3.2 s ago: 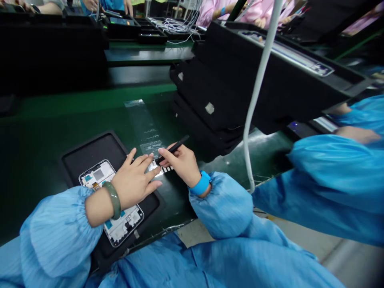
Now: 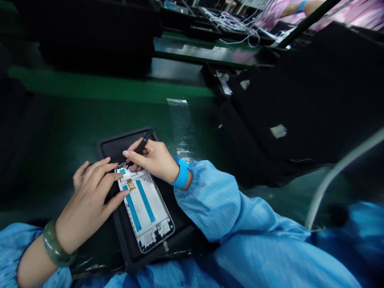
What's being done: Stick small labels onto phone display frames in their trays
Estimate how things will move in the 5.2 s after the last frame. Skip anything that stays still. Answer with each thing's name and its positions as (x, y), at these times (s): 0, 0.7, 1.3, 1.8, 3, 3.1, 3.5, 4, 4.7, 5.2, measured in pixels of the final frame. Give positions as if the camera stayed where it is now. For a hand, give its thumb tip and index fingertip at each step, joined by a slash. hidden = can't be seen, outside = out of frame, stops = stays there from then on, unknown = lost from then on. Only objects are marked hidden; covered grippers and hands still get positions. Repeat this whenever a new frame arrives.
black tweezers: (140, 146) (146, 135) (139, 146) (137, 148) (137, 149) (132, 154) (134, 149) (134, 148) hidden hidden
black tray with phone display frame: (143, 202) (143, 202) (143, 202) (143, 202) (143, 202) (143, 202) (143, 202) (143, 202) (144, 204) (119, 109)
left hand: (124, 191)/(122, 178) (123, 188)/(127, 173) (123, 187)/(127, 171) (122, 188)/(127, 171) (123, 188)/(127, 170) (123, 188)/(127, 170) (123, 188)/(126, 170) (123, 187)/(127, 171) (123, 187)/(128, 172) (111, 176)/(110, 155)
right hand: (122, 154)/(128, 155) (126, 145)/(128, 139) (125, 153)/(123, 146) (124, 155)/(121, 147) (121, 158)/(119, 152) (119, 159)/(117, 154) (121, 155)/(120, 149) (121, 157)/(120, 150) (145, 128)/(141, 126) (155, 88)/(158, 88)

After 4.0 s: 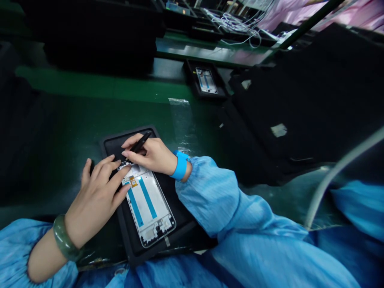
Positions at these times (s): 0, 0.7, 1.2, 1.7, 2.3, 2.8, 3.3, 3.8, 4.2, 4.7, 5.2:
black tweezers: (137, 146) hidden hidden hidden hidden hidden (356, 249) (271, 201) (242, 184) (221, 173) (216, 170)
black tray with phone display frame: (146, 198) (148, 198) (122, 107) (96, 73) stops
black tray with phone display frame: (205, 80) (205, 80) (205, 80) (198, 72) (198, 63) (147, 174) (154, 191) (149, 188) (146, 188) (149, 191) (149, 191)
left hand: (126, 184)/(130, 168) (126, 184)/(131, 169) (115, 173)/(114, 153) (117, 180)/(122, 164) (103, 109)/(98, 108) (106, 105)/(107, 101) (124, 148)/(123, 135) (121, 148)/(124, 138) (120, 148)/(124, 139) (189, 204)/(193, 184) (189, 203)/(189, 185)
right hand: (124, 154)/(123, 147) (148, 125)/(144, 124) (158, 87)/(160, 88) (199, 85)/(201, 83) (196, 87)/(193, 82) (159, 221)/(159, 211) (263, 234)/(227, 229) unknown

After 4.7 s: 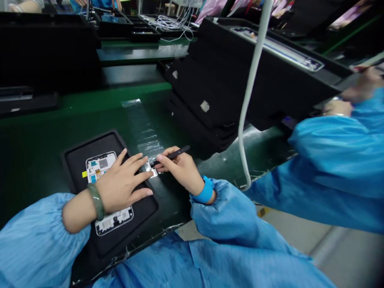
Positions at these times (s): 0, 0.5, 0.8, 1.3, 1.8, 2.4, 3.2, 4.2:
black tweezers: (172, 155) (168, 154) (168, 152) (155, 142) (119, 129) (106, 144) stops
small white label: hidden hidden hidden (130, 157) (95, 149) (91, 161) stops
left hand: (151, 192)/(154, 173) (152, 191)/(153, 175) (153, 191)/(152, 175) (131, 167)/(133, 162) (98, 179)/(95, 164) (96, 184)/(91, 171) stops
right hand: (157, 157)/(162, 157) (155, 154)/(159, 157) (155, 153)/(158, 153) (144, 137)/(146, 138) (100, 133)/(106, 131) (89, 151)/(95, 149) stops

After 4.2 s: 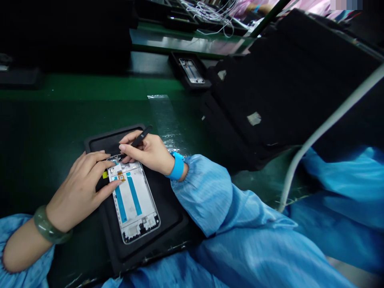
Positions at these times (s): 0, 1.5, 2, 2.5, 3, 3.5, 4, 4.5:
black tweezers: (137, 141) (136, 133) (134, 139) (121, 155) (134, 141) stops
left hand: (118, 182)/(115, 164) (121, 181)/(120, 162) (121, 182)/(119, 161) (122, 184)/(119, 162) (124, 187)/(121, 160) stops
right hand: (120, 148)/(121, 144) (120, 141)/(120, 133) (120, 147)/(118, 139) (117, 153)/(110, 153) (120, 147)/(118, 141) (120, 146)/(119, 141) (119, 148)/(118, 144) (118, 148)/(116, 144)

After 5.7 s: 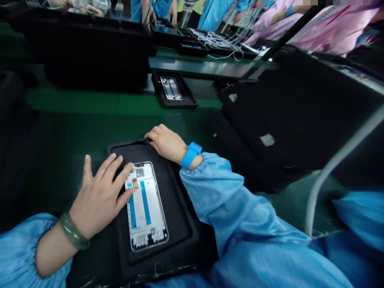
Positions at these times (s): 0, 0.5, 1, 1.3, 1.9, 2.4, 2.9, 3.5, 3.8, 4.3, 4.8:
black tweezers: (146, 140) (143, 91) (158, 125) (172, 155) (219, 199) (214, 174) (228, 185) (224, 182) stops
black tray with phone display frame: (149, 206) (93, 95) stops
black tray with phone display frame: (173, 90) (173, 90) (169, 87) (161, 126) (130, 195) (135, 180) stops
clear plastic label sheet: (178, 141) (178, 141) (178, 141) (178, 141) (185, 168) (189, 168) (179, 156) (175, 156) stops
left hand: (131, 186)/(132, 165) (120, 171)/(118, 150) (101, 115)/(95, 112) (101, 117)/(96, 108) (127, 152)/(129, 138) (188, 193)/(193, 167) (209, 206)/(207, 181) (216, 209)/(212, 185) (218, 212)/(215, 184) stops
right hand: (149, 139)/(147, 135) (147, 98)/(148, 98) (179, 105)/(177, 100) (181, 150)/(170, 144) (211, 201)/(209, 185) (210, 176)/(206, 166) (221, 181)/(221, 180) (219, 178)/(218, 179) stops

